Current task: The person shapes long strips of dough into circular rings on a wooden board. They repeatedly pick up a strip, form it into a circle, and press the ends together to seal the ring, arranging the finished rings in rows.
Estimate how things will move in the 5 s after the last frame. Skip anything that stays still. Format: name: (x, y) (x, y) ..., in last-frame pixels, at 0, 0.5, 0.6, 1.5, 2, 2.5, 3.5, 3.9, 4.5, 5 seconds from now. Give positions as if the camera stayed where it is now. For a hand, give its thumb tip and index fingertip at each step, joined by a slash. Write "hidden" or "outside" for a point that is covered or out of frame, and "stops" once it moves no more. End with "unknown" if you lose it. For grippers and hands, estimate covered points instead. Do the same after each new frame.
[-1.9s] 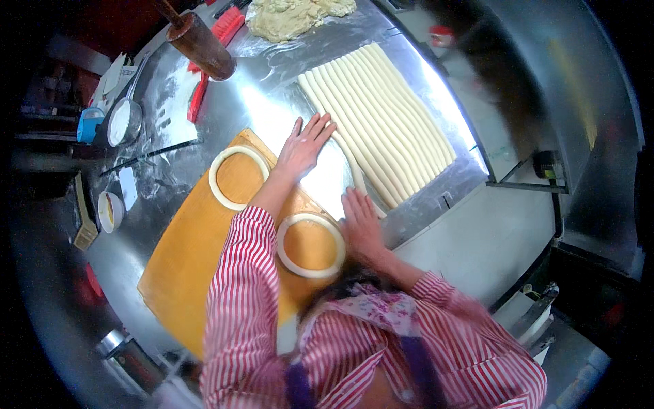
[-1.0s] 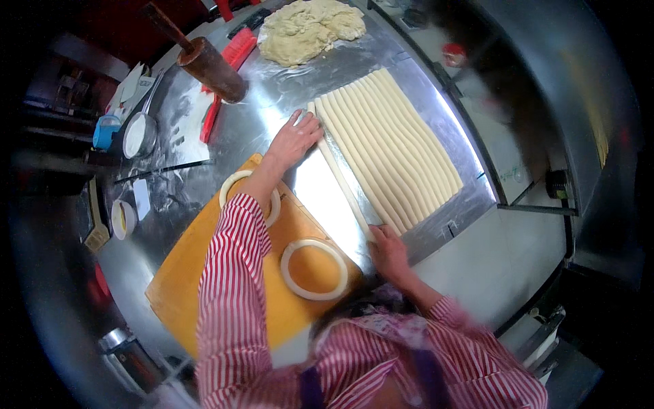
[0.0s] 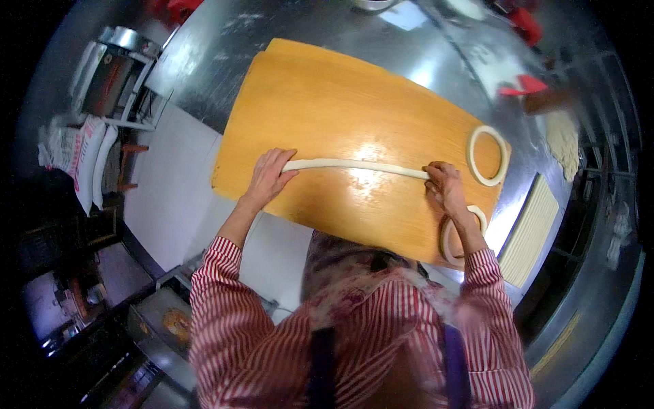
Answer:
dough strip: (358, 165) (358, 164) (361, 164) (314, 139) (385, 84) stops
left hand: (295, 170)/(295, 155) (280, 172)/(278, 159) (274, 172)/(272, 160) (237, 135)/(235, 126) (330, 115)/(320, 102) (356, 93)/(350, 80) (352, 131)/(364, 124) (356, 131)/(365, 121) (365, 141)/(370, 127) (372, 139)/(374, 130)
right hand: (428, 180)/(424, 169) (291, 172)/(287, 160) (291, 169)/(288, 161) (398, 146)/(399, 133) (405, 141)/(414, 144) (400, 110)/(413, 110) (382, 146)/(383, 135) (363, 137)/(374, 124) (381, 141)/(384, 134) (379, 138)/(384, 133)

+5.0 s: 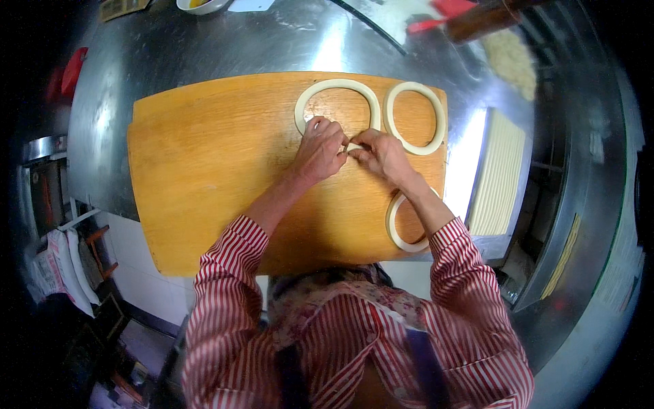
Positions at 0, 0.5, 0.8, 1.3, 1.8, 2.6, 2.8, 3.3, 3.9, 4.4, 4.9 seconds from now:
left hand: (344, 153)/(344, 144) (328, 151)/(332, 140) (328, 148)/(328, 139) (340, 141)/(339, 135) (343, 146)/(340, 139) (330, 144)/(339, 132) (331, 152)/(337, 139) (337, 148)/(338, 141) (341, 149)/(339, 145) (325, 147)/(338, 126) (333, 142)/(353, 123)

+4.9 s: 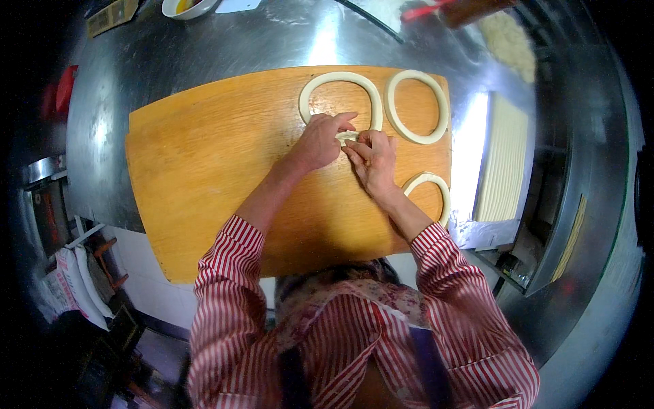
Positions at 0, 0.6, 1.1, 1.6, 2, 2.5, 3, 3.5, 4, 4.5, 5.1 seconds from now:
dough strip: (340, 77) (342, 76) (342, 77) (351, 79) (331, 170) (327, 171) (326, 171) (339, 155) (340, 154) (340, 153) (347, 150)
left hand: (334, 138)/(353, 116) (349, 143)/(354, 129) (331, 141)/(325, 115) (304, 115)/(299, 100) (316, 108)/(318, 93) (332, 103)/(335, 91) (334, 102)/(337, 88) (324, 97)/(320, 82) (335, 86)/(337, 72) (326, 93)/(324, 67) (320, 111)/(315, 82)
right hand: (346, 151)/(349, 144) (378, 160)/(374, 146) (368, 101)/(379, 87) (387, 111)/(395, 96) (361, 117)/(363, 101) (364, 123)/(365, 110) (367, 137)/(371, 120) (371, 107)/(375, 93) (348, 87)/(348, 75) (350, 98)/(352, 84) (366, 113)/(375, 92)

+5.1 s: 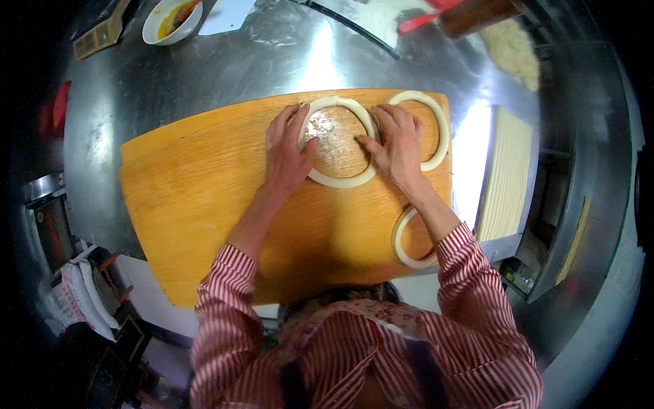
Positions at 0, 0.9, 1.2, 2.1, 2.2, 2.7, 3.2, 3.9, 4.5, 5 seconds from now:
dough strip: hidden hidden hidden hidden hidden (479, 168) (468, 180) (461, 161) (455, 189) (278, 257)
left hand: (313, 139)/(307, 108) (311, 135)/(309, 100) (322, 142)/(315, 109) (332, 188)/(345, 180) (380, 231)/(399, 227) (484, 399)/(494, 395) (464, 169)/(482, 166) (453, 118)/(469, 116) (423, 156)/(430, 144) (215, 265)/(209, 249)
right hand: (362, 140)/(371, 117) (366, 138)/(377, 107) (340, 125)/(341, 99) (392, 191)/(394, 174) (431, 200)/(434, 185) (450, 218)/(468, 205) (440, 211)/(460, 197) (442, 222)/(457, 208) (463, 233)/(462, 225) (350, 257)/(343, 246)

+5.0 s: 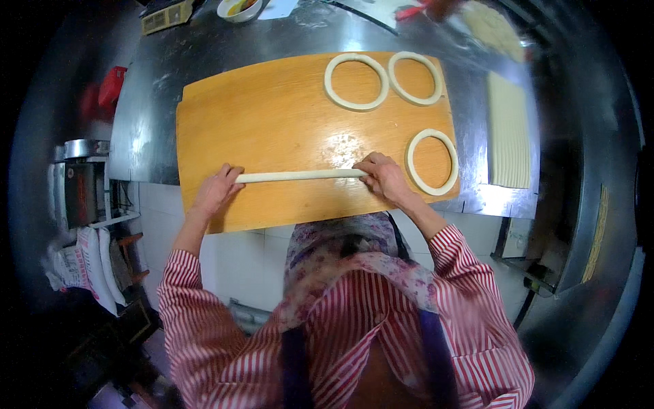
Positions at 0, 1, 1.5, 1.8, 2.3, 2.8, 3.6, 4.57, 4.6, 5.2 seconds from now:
dough strip: (301, 175) (291, 174) (354, 126) (364, 134) stops
left hand: (241, 185)/(240, 169) (234, 190)/(230, 182) (298, 169)/(291, 164) (327, 169)/(316, 161) (343, 159)/(334, 146) (354, 201)/(361, 191) (365, 184)/(367, 180) (372, 196)/(373, 185) (371, 197)/(372, 185) (369, 195)/(367, 187)
right hand: (367, 179)/(361, 166) (372, 180)/(367, 168) (404, 171)/(411, 163) (391, 178)/(402, 173) (388, 151)/(396, 144) (390, 199)/(381, 188) (370, 194)/(370, 172) (384, 188)/(382, 181) stops

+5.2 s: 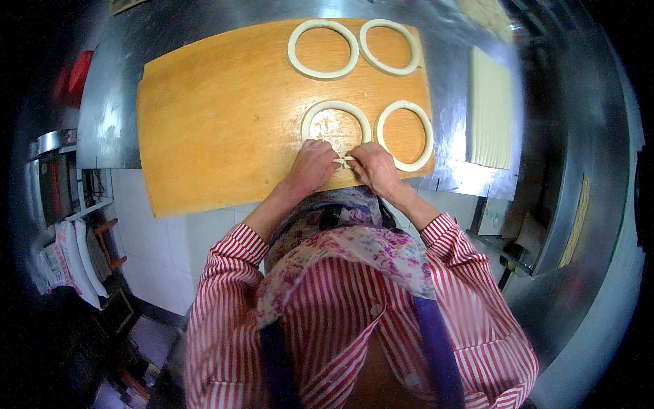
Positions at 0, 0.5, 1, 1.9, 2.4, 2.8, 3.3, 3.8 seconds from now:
left hand: (337, 168)/(335, 159) (340, 164)/(337, 158) (339, 166)/(338, 159) (336, 170)/(337, 159) (339, 165)/(338, 158) (339, 169)/(339, 163) (326, 168)/(337, 146) (340, 163)/(350, 142)
right hand: (351, 163)/(352, 157) (350, 163)/(350, 157) (350, 170)/(347, 158) (355, 170)/(352, 159) (351, 164)/(348, 157) (352, 171)/(347, 161) (345, 173)/(347, 164) (347, 176)/(349, 167)

